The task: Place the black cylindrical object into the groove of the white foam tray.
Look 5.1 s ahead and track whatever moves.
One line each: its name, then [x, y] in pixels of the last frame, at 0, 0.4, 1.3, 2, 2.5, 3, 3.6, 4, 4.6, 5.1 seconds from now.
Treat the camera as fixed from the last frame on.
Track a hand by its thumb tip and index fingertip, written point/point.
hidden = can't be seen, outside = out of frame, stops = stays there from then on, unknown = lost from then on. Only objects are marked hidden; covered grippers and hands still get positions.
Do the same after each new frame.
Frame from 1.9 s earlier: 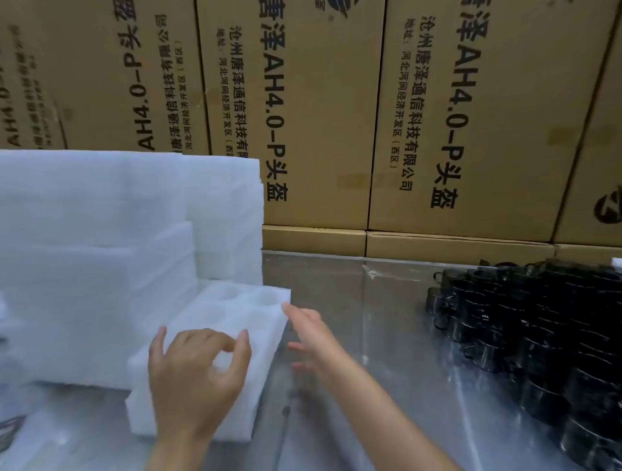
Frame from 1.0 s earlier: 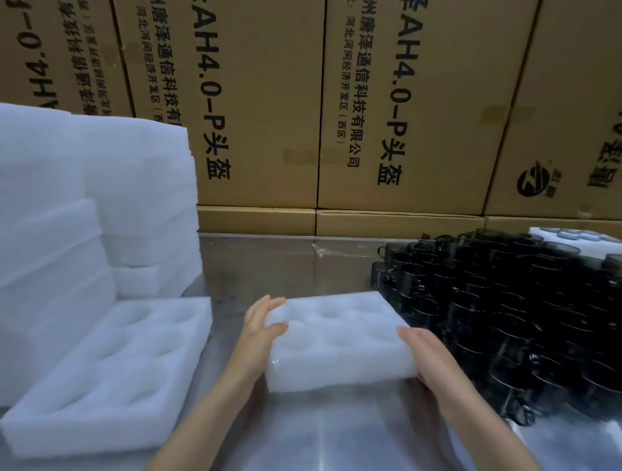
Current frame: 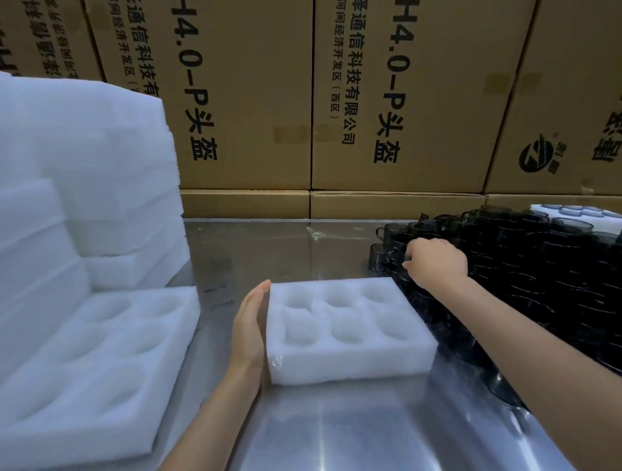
smoky black glass mug: [413, 256] [318, 261] [298, 287] [303, 295] [305, 293] stops
smoky black glass mug: hidden hidden hidden hidden hidden hidden [434, 240] [363, 249] [336, 247] [350, 267]
left hand: [267, 289]/[278, 285] [275, 298]/[273, 277] [278, 304]/[280, 273] [287, 307]/[299, 274] [288, 295]/[296, 275] [286, 308]/[296, 279] [284, 308]/[295, 279] [294, 290]/[297, 257] [333, 269]/[321, 270] [339, 284]/[340, 243]
right hand: [407, 257]/[412, 257] [319, 261]/[316, 257] [297, 285]/[292, 288] [319, 298]/[297, 277] [323, 287]/[313, 271] [446, 267]/[454, 254] [434, 237]/[442, 212] [376, 259]/[365, 252] [348, 246]/[341, 239] [347, 269]/[354, 234]

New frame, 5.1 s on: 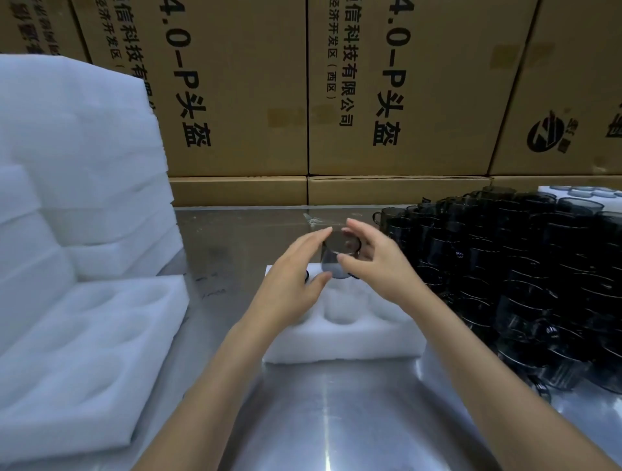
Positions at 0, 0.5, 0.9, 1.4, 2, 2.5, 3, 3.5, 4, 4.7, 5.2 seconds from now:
smoky black glass mug: [339, 253] [335, 268] [334, 269] [334, 279] stops
smoky black glass mug: hidden hidden hidden hidden hidden [452, 209] [390, 199] [360, 246] [366, 243] [372, 259] [376, 266]
left hand: [329, 271]/[330, 228] [318, 275]/[324, 241] [321, 276]/[329, 246] [333, 297]/[338, 264] [326, 284]/[328, 286] [322, 284]/[324, 290] [321, 276]/[331, 256] [357, 271]/[325, 225] [366, 260]/[350, 209] [378, 290]/[349, 256] [377, 290]/[350, 255]
right hand: [337, 255]/[346, 218] [329, 266]/[337, 236] [333, 270]/[335, 239] [349, 285]/[329, 264] [402, 207]/[396, 196] [454, 212]/[463, 208] [398, 205]/[400, 200] [387, 250]/[378, 248] [347, 239]/[360, 229] [365, 257]/[376, 231] [367, 269]/[376, 236]

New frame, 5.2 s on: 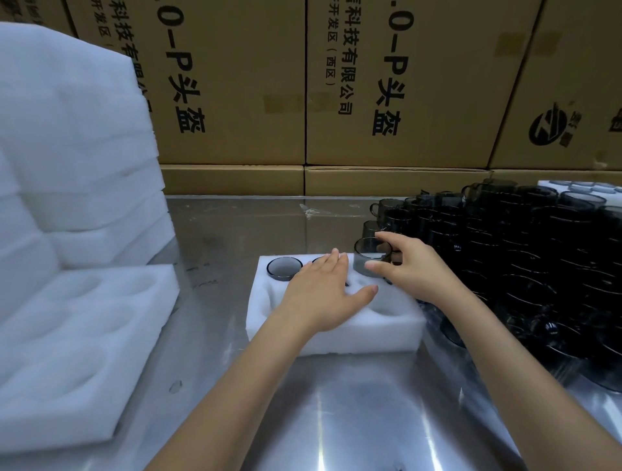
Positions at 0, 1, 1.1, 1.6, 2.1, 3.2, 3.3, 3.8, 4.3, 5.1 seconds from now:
smoky black glass mug: hidden hidden hidden [486, 199] [381, 216] [277, 292] [278, 294] [280, 299] stops
left hand: [372, 282]/[346, 246] [367, 282]/[368, 255] [365, 280]/[363, 249] [365, 281]/[365, 250] [331, 243]/[342, 218] [257, 266]/[271, 267] [259, 267]/[273, 268] [269, 293]/[280, 255] [277, 318]/[284, 281] [252, 276]/[268, 259]
right hand: [363, 261]/[373, 227] [376, 273]/[365, 260] [392, 250]/[386, 238] [504, 216]/[502, 216] [384, 220]/[378, 210] [276, 301]/[265, 292] [274, 305]/[266, 300] [291, 305]/[279, 261] [286, 314]/[278, 279] [541, 216]/[546, 217]

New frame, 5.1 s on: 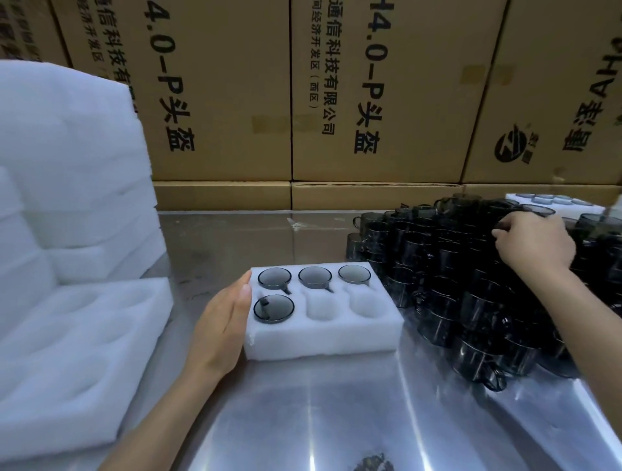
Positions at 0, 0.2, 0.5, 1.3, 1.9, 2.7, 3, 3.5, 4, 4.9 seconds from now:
smoky black glass mug: [505, 225] [454, 206] [323, 286] [313, 297] [318, 300] [317, 307] [325, 307] stops
smoky black glass mug: hidden hidden hidden hidden hidden hidden hidden [514, 213] [511, 214] [363, 293]
left hand: [245, 285]/[259, 270] [244, 285]/[254, 267] [238, 285]/[251, 267] [246, 289]/[259, 267] [278, 301]/[286, 274] [314, 338]/[312, 309] [307, 335]/[309, 301] [303, 324]/[309, 299] stops
right hand: [499, 226]/[504, 227] [456, 208]/[452, 201] [331, 287]/[326, 285] [305, 288]/[314, 298] [310, 289]/[308, 283] [323, 314]/[311, 282] [328, 299]/[321, 273] [514, 214]/[522, 202] [513, 209]/[510, 194] [347, 283]/[351, 279]

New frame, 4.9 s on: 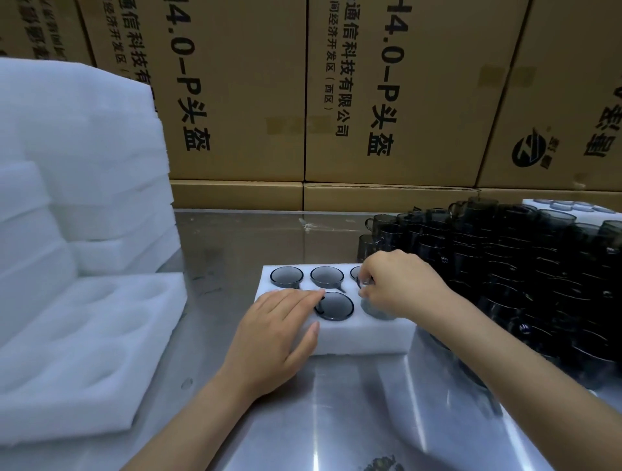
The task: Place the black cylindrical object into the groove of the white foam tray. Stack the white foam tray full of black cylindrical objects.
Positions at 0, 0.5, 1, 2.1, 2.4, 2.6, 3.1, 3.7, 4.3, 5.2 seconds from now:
white foam tray: [333, 309] [333, 309] [333, 309] [305, 276] [282, 252] [279, 239] [270, 214] [266, 207] stops
smoky black glass mug: [375, 294] [375, 298] [374, 304] [287, 203] stops
left hand: [315, 320]/[320, 294] [320, 328]/[326, 299] [347, 329]/[353, 292] [294, 298]/[260, 261] [272, 270]/[224, 249] [270, 255]/[228, 239] [257, 225]/[229, 215] [261, 227]/[255, 212] [277, 239]/[275, 237] [214, 311]/[185, 281]
right hand: [360, 284]/[363, 280] [363, 289]/[358, 280] [374, 285]/[369, 256] [321, 298]/[342, 262] [300, 270]/[330, 238] [301, 258]/[324, 227] [289, 227]/[310, 218] [296, 228]/[301, 209] [291, 243]/[296, 230] [318, 322]/[309, 314]

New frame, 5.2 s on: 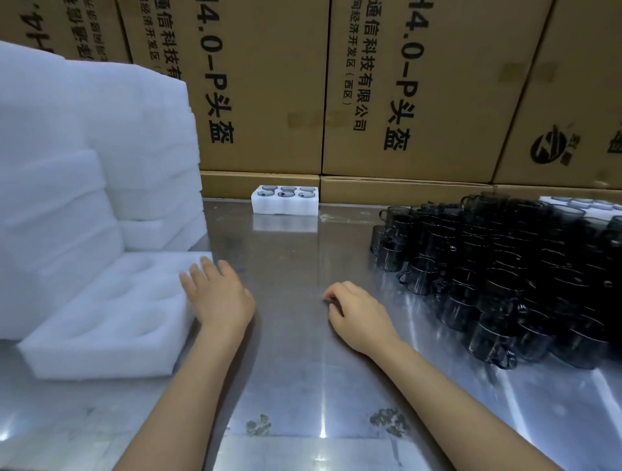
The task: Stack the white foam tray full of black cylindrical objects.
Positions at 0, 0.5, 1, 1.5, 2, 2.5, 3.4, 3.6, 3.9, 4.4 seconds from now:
white foam tray: [119, 311] [151, 323] [316, 303] [327, 310] [342, 309] [348, 311] stops
smoky black glass mug: hidden hidden hidden hidden hidden [428, 223] [311, 260] [307, 263] [305, 268] [307, 270]
left hand: [241, 286]/[216, 259] [235, 283]/[245, 262] [365, 322]/[375, 317] [300, 259]/[305, 251] [289, 277]/[298, 251] [284, 256]/[290, 252] [285, 260]/[298, 257] [288, 261]/[299, 258] [289, 260]/[301, 258] [291, 251]/[307, 256]
right hand: [333, 299]/[325, 293] [340, 298]/[328, 297] [380, 265]/[377, 267] [379, 285]/[380, 262] [396, 267]/[391, 245] [423, 240]/[434, 224] [304, 252]/[304, 250] [297, 257]/[298, 256] [292, 263]/[293, 261] [316, 236]/[307, 253]

